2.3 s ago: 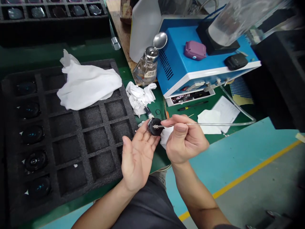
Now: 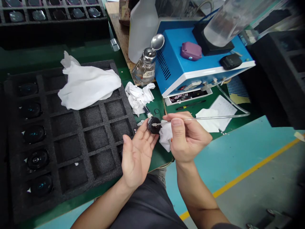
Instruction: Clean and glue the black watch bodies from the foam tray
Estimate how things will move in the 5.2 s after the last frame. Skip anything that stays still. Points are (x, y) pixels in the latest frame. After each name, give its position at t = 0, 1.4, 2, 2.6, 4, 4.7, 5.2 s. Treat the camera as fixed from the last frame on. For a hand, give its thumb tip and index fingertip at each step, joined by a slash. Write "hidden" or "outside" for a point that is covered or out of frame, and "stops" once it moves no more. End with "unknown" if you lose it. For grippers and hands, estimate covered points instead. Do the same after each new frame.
clear flexible tube with nozzle: (213, 118) (214, 117) (214, 118) (214, 117) (221, 106) (212, 103) (212, 103)
right hand: (174, 119)/(168, 118) (174, 120)/(168, 117) (174, 119)/(167, 118) (174, 119)/(167, 117) (167, 116)/(161, 116) stops

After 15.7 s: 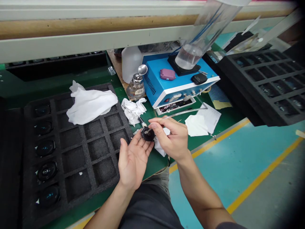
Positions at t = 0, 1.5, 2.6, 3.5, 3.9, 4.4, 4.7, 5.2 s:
round black watch body: (148, 134) (148, 134) (148, 134) (150, 135) (145, 137) (125, 145) (122, 149) (123, 150)
clear flexible tube with nozzle: (185, 113) (185, 112) (185, 112) (187, 105) (218, 126) (199, 143) (188, 143) (187, 142)
left hand: (122, 135)/(146, 128) (122, 135)/(145, 128) (122, 135)/(146, 129) (127, 134)/(149, 129) (127, 136)/(141, 132) (120, 144)/(123, 139) (123, 150)/(122, 142) (125, 150)/(121, 143)
right hand: (154, 124)/(149, 125) (153, 124)/(148, 124) (153, 123)/(148, 124) (154, 119)/(149, 120) (186, 120)/(181, 120) (160, 139)/(157, 139) (159, 153)/(160, 157) (159, 145)/(157, 144)

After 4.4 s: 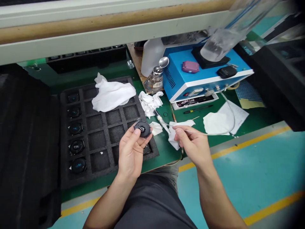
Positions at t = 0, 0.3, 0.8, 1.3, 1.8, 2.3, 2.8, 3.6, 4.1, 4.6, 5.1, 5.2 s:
round black watch body: (142, 129) (140, 133) (140, 133) (136, 133) (136, 134) (136, 136) (139, 137) stops
white syringe with black tip: (163, 123) (163, 123) (163, 123) (162, 118) (165, 111) (164, 115) (165, 103) (158, 109) (158, 109) (159, 110) (173, 105) (180, 103)
clear flexible tube with nozzle: (219, 134) (206, 133) (205, 132) (201, 126) stops
left hand: (139, 128)/(141, 124) (142, 133)/(140, 127) (143, 134)/(139, 128) (140, 133)/(133, 125) (139, 136)/(132, 128) (141, 138)/(133, 131) (144, 139)/(137, 132) (143, 138)/(138, 128) (142, 139)/(136, 135) stops
right hand: (176, 129)/(172, 130) (174, 142)/(173, 147) (174, 134)/(172, 134) (164, 123)/(164, 117) (159, 116)/(161, 115) (161, 118)/(163, 114) (163, 104)/(161, 100) (157, 109)/(154, 106) (157, 110)/(154, 107) (158, 111)/(155, 108) (177, 106)/(171, 100) (187, 104)/(181, 99)

